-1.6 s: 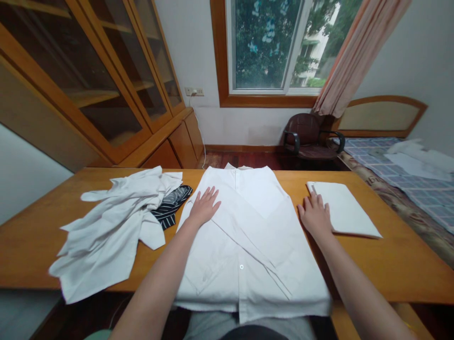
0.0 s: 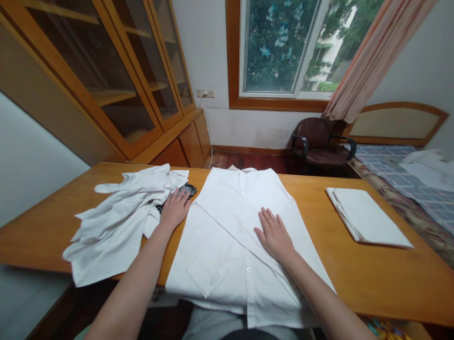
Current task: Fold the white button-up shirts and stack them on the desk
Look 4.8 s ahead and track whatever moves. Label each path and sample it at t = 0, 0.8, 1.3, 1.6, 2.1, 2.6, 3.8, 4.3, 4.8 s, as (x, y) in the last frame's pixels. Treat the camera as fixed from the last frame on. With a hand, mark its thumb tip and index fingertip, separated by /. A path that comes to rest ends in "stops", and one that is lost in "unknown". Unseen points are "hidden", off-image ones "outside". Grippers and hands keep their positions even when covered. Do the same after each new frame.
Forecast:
white button-up shirt: (247, 236) (258, 235) (258, 233) (259, 235) (261, 234) (260, 232) (255, 232) stops
left hand: (188, 201)/(189, 192) (228, 201)/(229, 194) (229, 205)/(230, 195) (230, 209)/(227, 198) (232, 216)/(225, 204) (232, 221)/(224, 209) (238, 209)/(241, 202) (230, 203)/(230, 193) (230, 202)/(230, 192)
right hand: (256, 229)/(258, 212) (268, 228)/(267, 211) (266, 223)/(263, 207) (266, 218)/(261, 204) (279, 219)/(277, 207) (277, 221)/(277, 209) (266, 209)/(264, 197) (268, 206)/(265, 195) (293, 198)/(296, 190)

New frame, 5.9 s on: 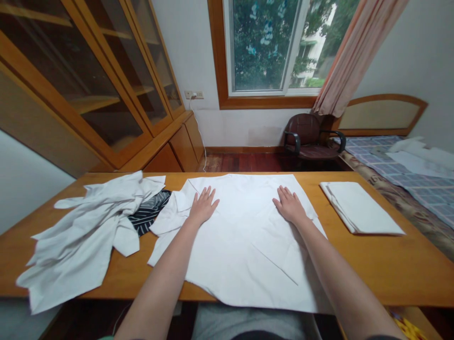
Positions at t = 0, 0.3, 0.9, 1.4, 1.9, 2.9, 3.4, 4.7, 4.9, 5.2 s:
left hand: (218, 200)/(214, 190) (215, 200)/(211, 190) (214, 200)/(211, 190) (214, 200)/(211, 190) (235, 190)/(232, 182) (208, 193)/(206, 185) (224, 207)/(221, 195) unknown
right hand: (275, 199)/(278, 189) (268, 196)/(270, 186) (243, 204)/(246, 192) (276, 195)/(280, 186) (277, 196)/(280, 187) (277, 195)/(280, 187) (239, 211)/(240, 197) (295, 207)/(297, 197) (296, 202)/(298, 194) (254, 212)/(255, 198)

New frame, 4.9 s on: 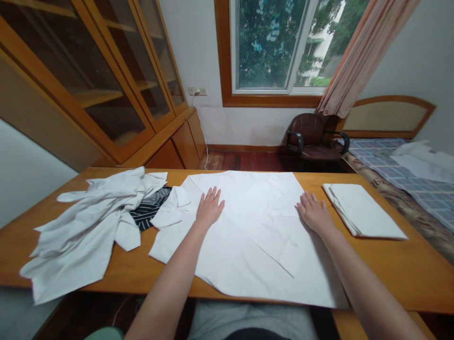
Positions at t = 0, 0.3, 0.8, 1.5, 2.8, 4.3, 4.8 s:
left hand: (223, 201)/(220, 190) (224, 200)/(220, 189) (234, 233)/(238, 217) (217, 248)/(225, 239) (234, 266)/(243, 246) (216, 211)/(215, 199) unknown
right hand: (298, 203)/(301, 195) (256, 212)/(257, 197) (256, 219)/(257, 205) (289, 221)/(287, 209) (298, 218)/(300, 205) (290, 205)/(291, 196) (241, 216)/(241, 202)

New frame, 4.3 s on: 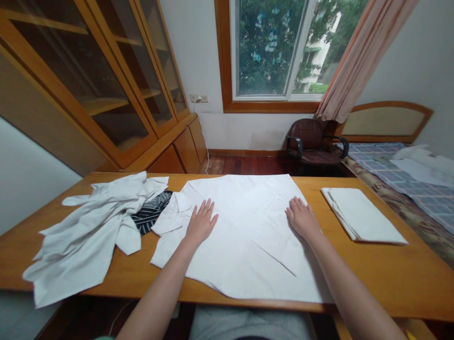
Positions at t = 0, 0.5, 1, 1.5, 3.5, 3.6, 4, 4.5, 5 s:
white button-up shirt: (245, 234) (246, 236) (246, 236) (246, 236) (250, 236) (250, 236) (249, 236) (251, 235) (258, 235)
right hand: (289, 209)/(290, 200) (240, 220)/(241, 206) (289, 213)/(290, 202) (300, 222)/(300, 212) (309, 222)/(310, 213) (309, 222)/(310, 213) (309, 222)/(310, 212) (281, 219)/(279, 209) (271, 223)/(267, 212)

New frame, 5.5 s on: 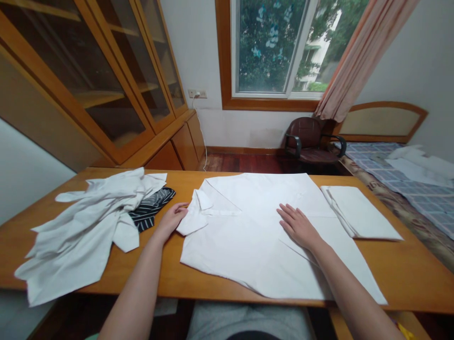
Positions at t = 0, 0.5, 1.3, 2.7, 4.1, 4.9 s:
white button-up shirt: (270, 232) (269, 233) (270, 233) (269, 232) (259, 232) (273, 233)
left hand: (189, 210)/(188, 205) (199, 195)/(194, 196) (199, 195)/(193, 198) (207, 210)/(209, 199) (179, 213)/(175, 216) (244, 221)/(244, 225)
right hand: (282, 222)/(277, 211) (210, 234)/(215, 232) (181, 235)/(185, 234) (209, 254)/(204, 237) (282, 228)/(277, 217) (258, 213)/(255, 208)

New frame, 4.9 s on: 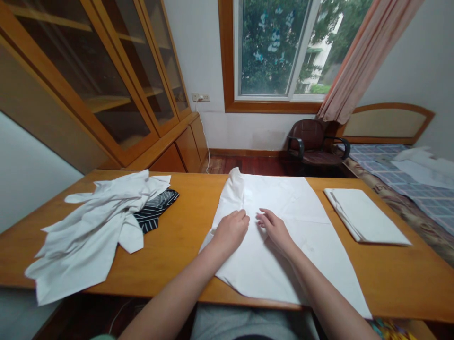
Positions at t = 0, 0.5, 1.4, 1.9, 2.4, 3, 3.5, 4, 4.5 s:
left hand: (247, 223)/(247, 227) (226, 248)/(228, 226) (222, 245)/(227, 244) (230, 226)/(234, 215) (225, 223)/(229, 217) (235, 185)/(239, 180) (233, 182)/(232, 181) stops
right hand: (261, 215)/(258, 210) (254, 214)/(256, 206) (248, 227)/(248, 215) (251, 231)/(250, 216) (250, 231)/(248, 217) (236, 284)/(231, 267) (233, 279)/(233, 272) (233, 274)/(236, 273) (233, 278)/(243, 276)

